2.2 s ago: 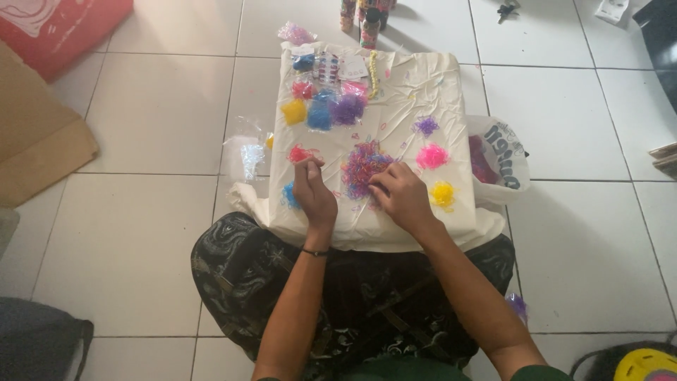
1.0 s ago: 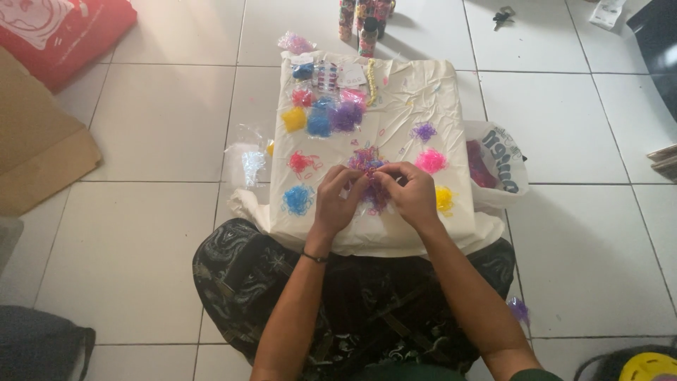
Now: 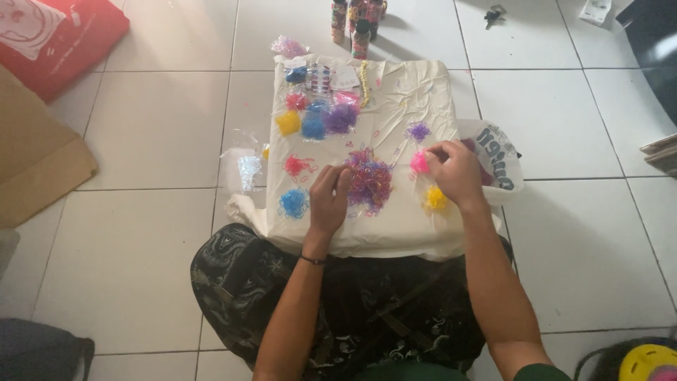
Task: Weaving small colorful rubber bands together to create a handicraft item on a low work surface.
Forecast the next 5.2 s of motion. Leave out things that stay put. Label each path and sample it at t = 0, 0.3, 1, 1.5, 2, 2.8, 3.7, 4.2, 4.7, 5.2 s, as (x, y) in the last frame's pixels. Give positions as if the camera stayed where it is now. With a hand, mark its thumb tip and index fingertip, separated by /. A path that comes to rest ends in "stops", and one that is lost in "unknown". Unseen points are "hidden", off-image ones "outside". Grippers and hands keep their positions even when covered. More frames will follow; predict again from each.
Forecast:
left hand: (348, 170)/(356, 172) (342, 168)/(352, 170) (342, 167)/(352, 169) (353, 169)/(353, 168) (344, 169)/(346, 165) (381, 192)/(373, 163) (352, 173)/(354, 160) (354, 174)/(359, 160) (352, 173)/(358, 158) (348, 172)/(356, 159)
right hand: (426, 155)/(428, 154) (441, 157)/(441, 155) (414, 161)/(413, 149) (348, 193)/(353, 158) (375, 173)/(366, 153) (394, 155)/(375, 149) (365, 179)/(355, 159) (385, 167)/(374, 154) (354, 185)/(351, 167) (373, 169)/(371, 164)

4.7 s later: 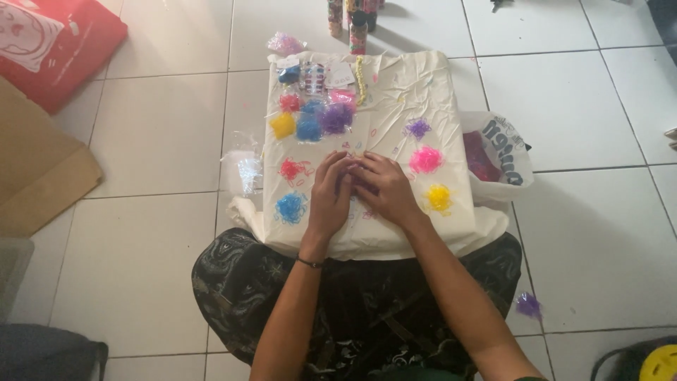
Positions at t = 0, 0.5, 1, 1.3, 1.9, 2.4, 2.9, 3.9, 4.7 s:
pile of mixed-color rubber bands: (354, 178) (360, 178) (350, 180) (353, 184) (367, 184) stops
left hand: (348, 175)/(354, 159) (344, 174)/(351, 160) (334, 175)/(341, 160) (337, 176)/(344, 163) (359, 188)/(359, 177) (360, 177)/(360, 169) (357, 174)/(356, 169) (359, 174)/(358, 171) (363, 178)/(358, 172)
right hand: (352, 186)/(348, 167) (370, 169)/(369, 164) (352, 193)/(356, 190) (365, 183)/(361, 177) (385, 168)/(381, 163) (364, 180)/(369, 167) (370, 174)/(371, 172) (375, 173)/(375, 171) (382, 168)/(383, 167)

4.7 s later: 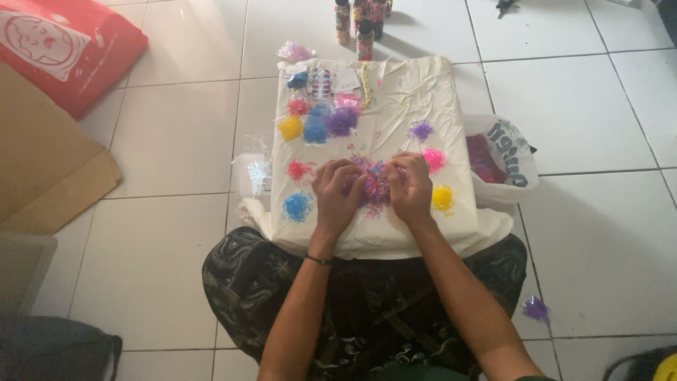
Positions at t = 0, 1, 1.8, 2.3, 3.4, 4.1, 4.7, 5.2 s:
left hand: (368, 175)/(363, 170) (359, 173)/(357, 166) (347, 172)/(350, 166) (394, 198)/(393, 180) (381, 190)/(383, 173) (382, 191)/(389, 179) stops
right hand: (387, 166)/(387, 165) (423, 154)/(423, 158) (359, 190)/(366, 155) (421, 177)/(418, 148) (416, 177)/(421, 177) (404, 194)/(403, 182) (402, 191)/(401, 187) (394, 189)/(397, 187)

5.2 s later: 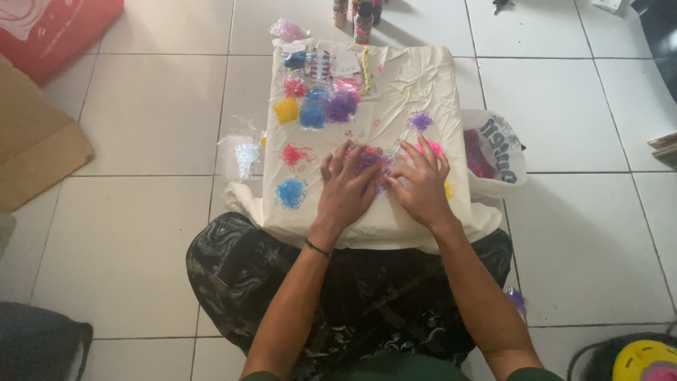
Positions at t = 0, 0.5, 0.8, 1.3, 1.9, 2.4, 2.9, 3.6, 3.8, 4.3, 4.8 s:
left hand: (374, 180)/(380, 168) (384, 181)/(380, 169) (380, 177)/(377, 171) (369, 170)/(368, 171) (375, 174)/(372, 176) (374, 177)/(372, 177) (379, 178)/(372, 177) (369, 168)/(362, 167) (363, 163)/(362, 160) (352, 161)/(359, 155) (351, 163)/(358, 154)
right hand: (387, 179)/(389, 178) (391, 171)/(389, 172) (382, 176)/(379, 178) (385, 171)/(382, 174) (380, 174)/(379, 172) (410, 157)/(412, 154) (396, 165)/(394, 165) (434, 147)/(436, 144) (431, 150)/(434, 148) (372, 185)/(375, 168) (374, 180)/(386, 157)

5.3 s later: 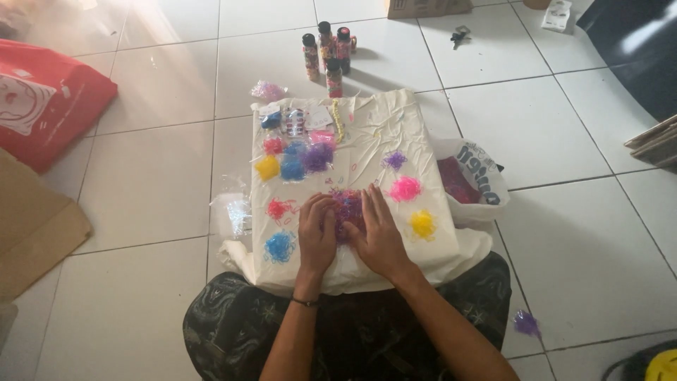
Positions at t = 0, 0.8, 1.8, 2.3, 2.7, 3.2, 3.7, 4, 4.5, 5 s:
left hand: (330, 209)/(338, 200) (329, 210)/(337, 202) (327, 212)/(335, 205) (326, 211)/(336, 205) (325, 210)/(335, 204) (340, 213)/(339, 201) (345, 211)/(335, 195) (359, 217)/(339, 193) (346, 222)/(340, 193) (353, 217)/(339, 189)
right hand: (343, 225)/(361, 191) (339, 205)/(349, 175) (351, 200)/(347, 181) (346, 198)/(343, 179) (340, 210)/(340, 185) (362, 214)/(356, 194) (340, 203)/(336, 178) (373, 198)/(360, 177) (362, 200)/(350, 182) (376, 194)/(352, 183)

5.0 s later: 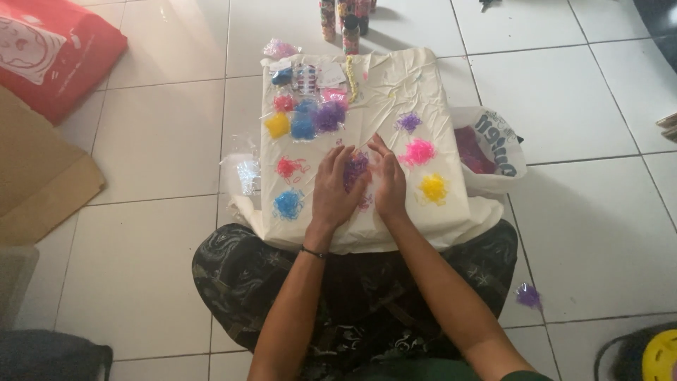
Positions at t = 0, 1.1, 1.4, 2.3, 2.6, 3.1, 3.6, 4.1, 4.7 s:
left hand: (366, 176)/(352, 148) (352, 176)/(346, 151) (351, 175)/(346, 152) (355, 178)/(347, 154) (357, 180)/(350, 155) (322, 165)/(334, 152) (322, 165)/(335, 155) (358, 176)/(354, 167) (355, 174)/(351, 171)
right hand: (390, 152)/(366, 141) (388, 159)/(390, 154) (390, 160)/(393, 147) (364, 180)/(362, 165) (367, 177)/(364, 169) (368, 182)/(363, 170) (344, 193)/(346, 184) (361, 176)/(361, 172) (369, 169)/(364, 165)

